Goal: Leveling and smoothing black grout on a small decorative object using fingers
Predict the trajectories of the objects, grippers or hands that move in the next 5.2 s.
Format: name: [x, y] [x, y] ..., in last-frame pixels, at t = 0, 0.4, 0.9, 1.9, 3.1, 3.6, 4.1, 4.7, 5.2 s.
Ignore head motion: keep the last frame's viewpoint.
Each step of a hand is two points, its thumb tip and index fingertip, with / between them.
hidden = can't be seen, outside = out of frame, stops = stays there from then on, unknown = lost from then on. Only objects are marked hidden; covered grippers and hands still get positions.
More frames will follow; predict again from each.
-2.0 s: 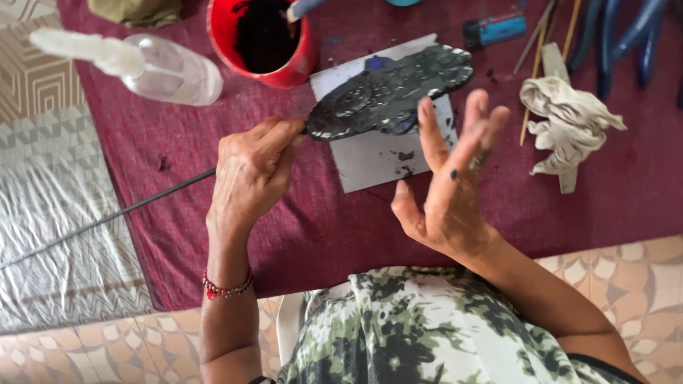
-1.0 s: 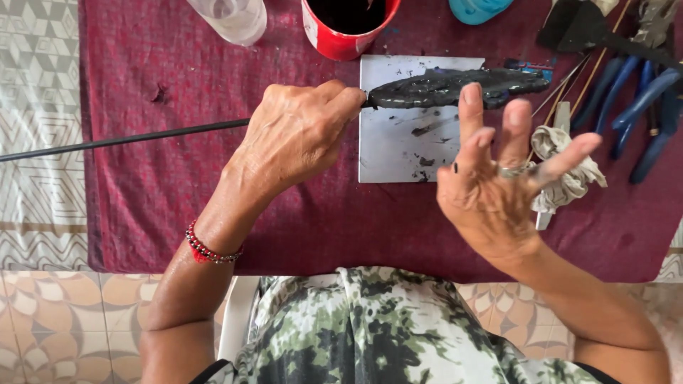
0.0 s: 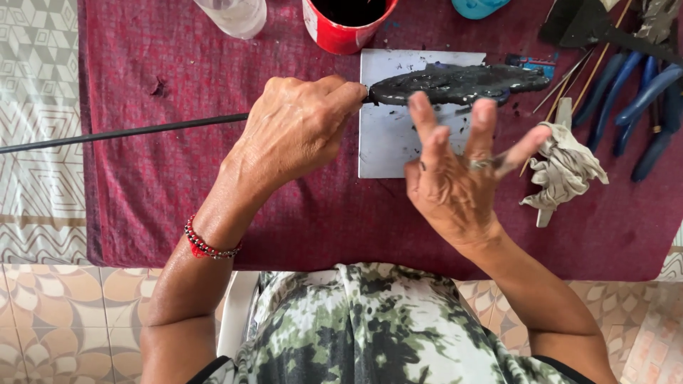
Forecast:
black grout-covered ornament on a long rod: [454, 84] [454, 83] [456, 81] [456, 74] [455, 82] [455, 81] [457, 79] [454, 84] [440, 102]
right hand: [445, 132]/[425, 117] [431, 146]/[469, 130] [446, 129]/[465, 113] [415, 124]/[400, 122] [458, 164]/[525, 133] [452, 147]/[489, 135] [485, 146]/[547, 141] [476, 125]/[475, 119] [537, 209]/[563, 161]

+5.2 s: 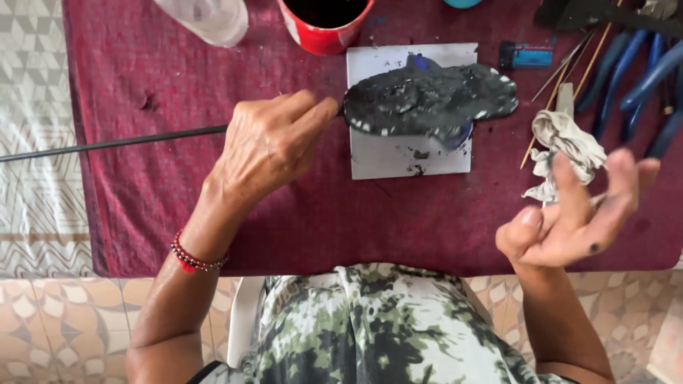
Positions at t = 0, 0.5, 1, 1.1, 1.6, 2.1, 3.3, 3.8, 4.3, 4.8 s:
black grout-covered ornament on a long rod: [427, 99] [413, 105] [410, 107] stops
left hand: [305, 108]/[327, 108] [323, 101]/[325, 109] stops
right hand: [534, 205]/[560, 154] [504, 157]/[564, 124] [474, 171]/[530, 129] [465, 169]/[529, 134] [501, 168]/[560, 139] [472, 162]/[507, 129] [479, 129]/[507, 71] [464, 126]/[499, 64] [471, 130]/[498, 65] [471, 130]/[505, 65]

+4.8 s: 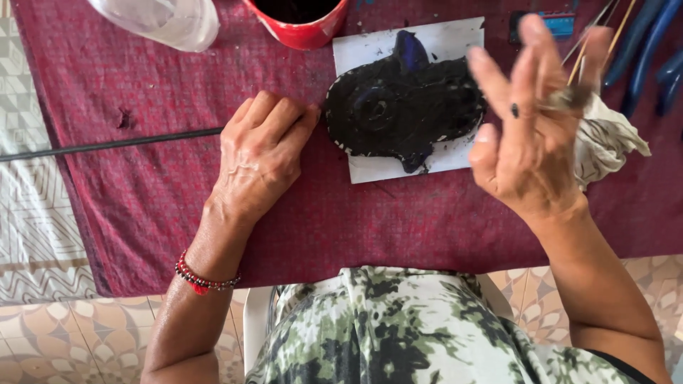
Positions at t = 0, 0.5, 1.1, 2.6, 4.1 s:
right hand: [479, 124]/[516, 46] [449, 150]/[454, 80] [433, 125]/[416, 45] [454, 145]/[479, 72] [405, 201]/[412, 163]

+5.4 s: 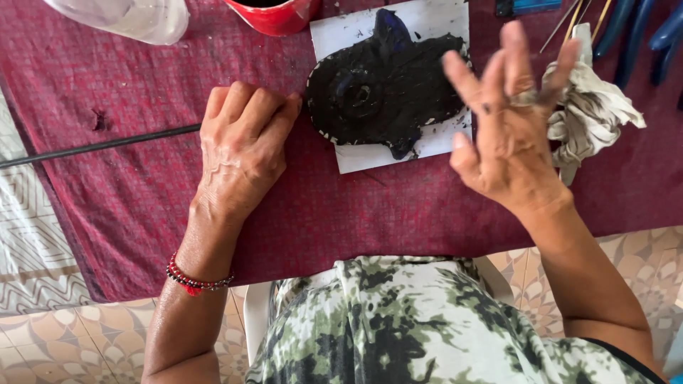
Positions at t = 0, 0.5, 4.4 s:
left hand: [286, 101]/[295, 101] [285, 103]/[297, 100] [275, 101]/[279, 72]
right hand: [456, 134]/[474, 58] [449, 154]/[469, 83] unknown

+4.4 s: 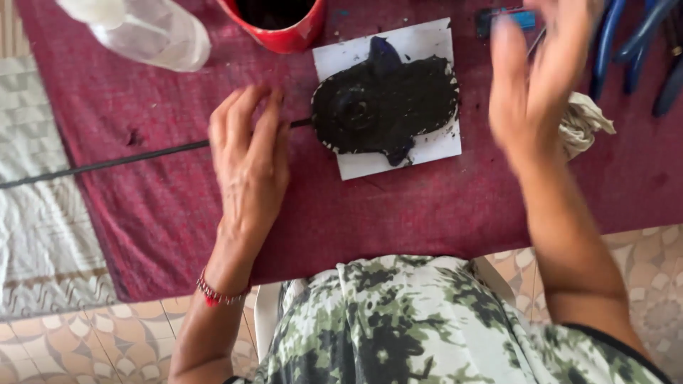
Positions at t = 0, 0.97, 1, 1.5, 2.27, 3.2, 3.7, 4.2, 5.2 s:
left hand: [277, 117]/[280, 91] [284, 117]/[290, 109] [283, 117]/[290, 109] [284, 119]/[289, 109] [284, 118]/[288, 110] [283, 117]/[290, 111] [284, 117]/[290, 110] [284, 116]/[289, 110] [284, 126]/[304, 111]

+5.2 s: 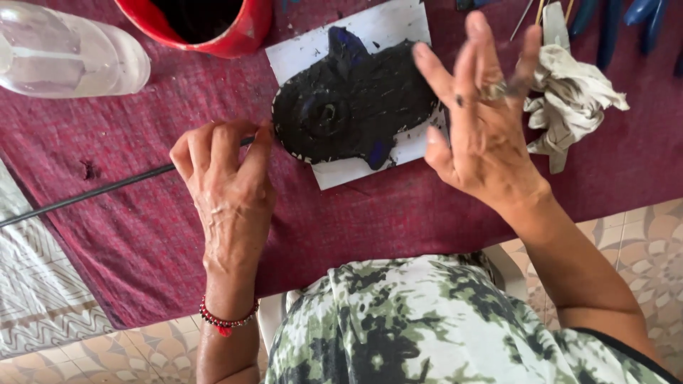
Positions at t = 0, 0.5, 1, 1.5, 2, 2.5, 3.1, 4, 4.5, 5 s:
left hand: [247, 144]/[266, 126] [258, 140]/[261, 115] [360, 195]/[342, 151] [358, 205]/[339, 157] [345, 210]/[327, 162] [361, 228]/[342, 162] [328, 272]/[307, 210] [331, 276]/[309, 214] [351, 258]/[331, 198] [341, 261]/[322, 206]
right hand: [426, 126]/[452, 50] [421, 127]/[460, 51] [391, 171]/[400, 98] [379, 155]/[391, 81] [388, 147]/[389, 75] [365, 177]/[367, 109] [334, 189]/[311, 141] [412, 126]/[364, 125] [399, 136]/[359, 121] [382, 198]/[373, 165]

